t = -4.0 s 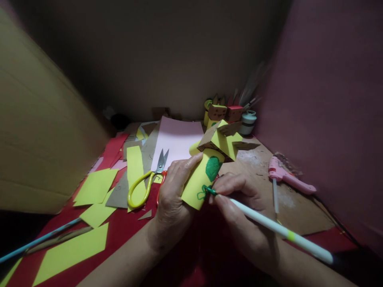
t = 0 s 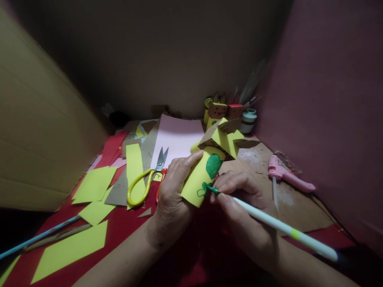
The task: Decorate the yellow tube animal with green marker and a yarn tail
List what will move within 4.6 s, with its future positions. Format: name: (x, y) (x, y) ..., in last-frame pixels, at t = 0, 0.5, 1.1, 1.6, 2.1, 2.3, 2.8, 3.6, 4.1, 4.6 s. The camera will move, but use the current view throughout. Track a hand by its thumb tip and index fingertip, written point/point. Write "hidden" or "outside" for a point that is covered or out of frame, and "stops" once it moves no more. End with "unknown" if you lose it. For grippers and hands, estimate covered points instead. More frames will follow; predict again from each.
right hand: (219, 196)/(225, 199) (219, 197)/(224, 201) (220, 197)/(223, 201) (218, 198)/(223, 202) (217, 200)/(223, 203) (216, 201)/(221, 206) (220, 200)/(225, 201) (215, 203)/(220, 209) stops

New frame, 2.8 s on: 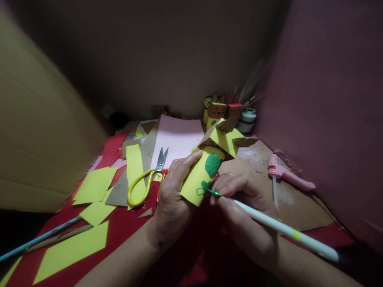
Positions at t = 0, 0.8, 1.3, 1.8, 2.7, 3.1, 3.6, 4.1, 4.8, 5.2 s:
green marker with white barrel: (274, 224) (270, 228) (271, 227) (269, 226) (267, 229) (269, 227) (269, 229) (270, 227) stops
right hand: (220, 199)/(225, 201) (215, 203)/(220, 208) (216, 200)/(222, 207) (216, 200)/(221, 207) (214, 204)/(219, 210) (215, 202)/(220, 207) (215, 201)/(218, 207) (218, 200)/(221, 202) stops

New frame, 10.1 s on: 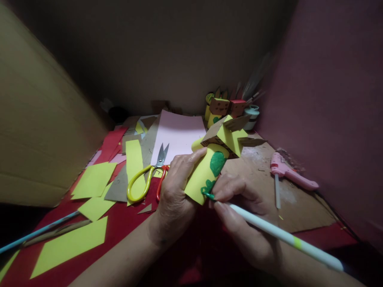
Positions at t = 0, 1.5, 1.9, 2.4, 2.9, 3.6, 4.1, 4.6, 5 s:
green marker with white barrel: (274, 230) (274, 227) (273, 229) (274, 228) (273, 228) (270, 230) (270, 230) (277, 217) (280, 225)
right hand: (216, 204)/(220, 208) (219, 200)/(222, 204) (217, 202)/(221, 208) (218, 199)/(222, 203) (218, 198)/(220, 202) (217, 202)/(219, 206) (216, 203)/(218, 205) (224, 196)/(229, 199) (222, 201)/(228, 206)

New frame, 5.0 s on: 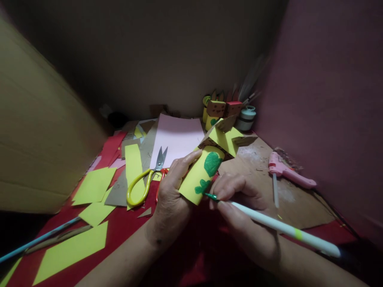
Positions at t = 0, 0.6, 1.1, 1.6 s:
green marker with white barrel: (273, 223) (278, 228) (283, 229) (265, 225)
left hand: (208, 178)/(202, 155) (202, 169)/(195, 148) (198, 162)/(196, 148) (200, 164)/(199, 148)
right hand: (218, 202)/(224, 207) (219, 206)/(224, 206) (216, 198)/(216, 195) (211, 195)/(211, 195)

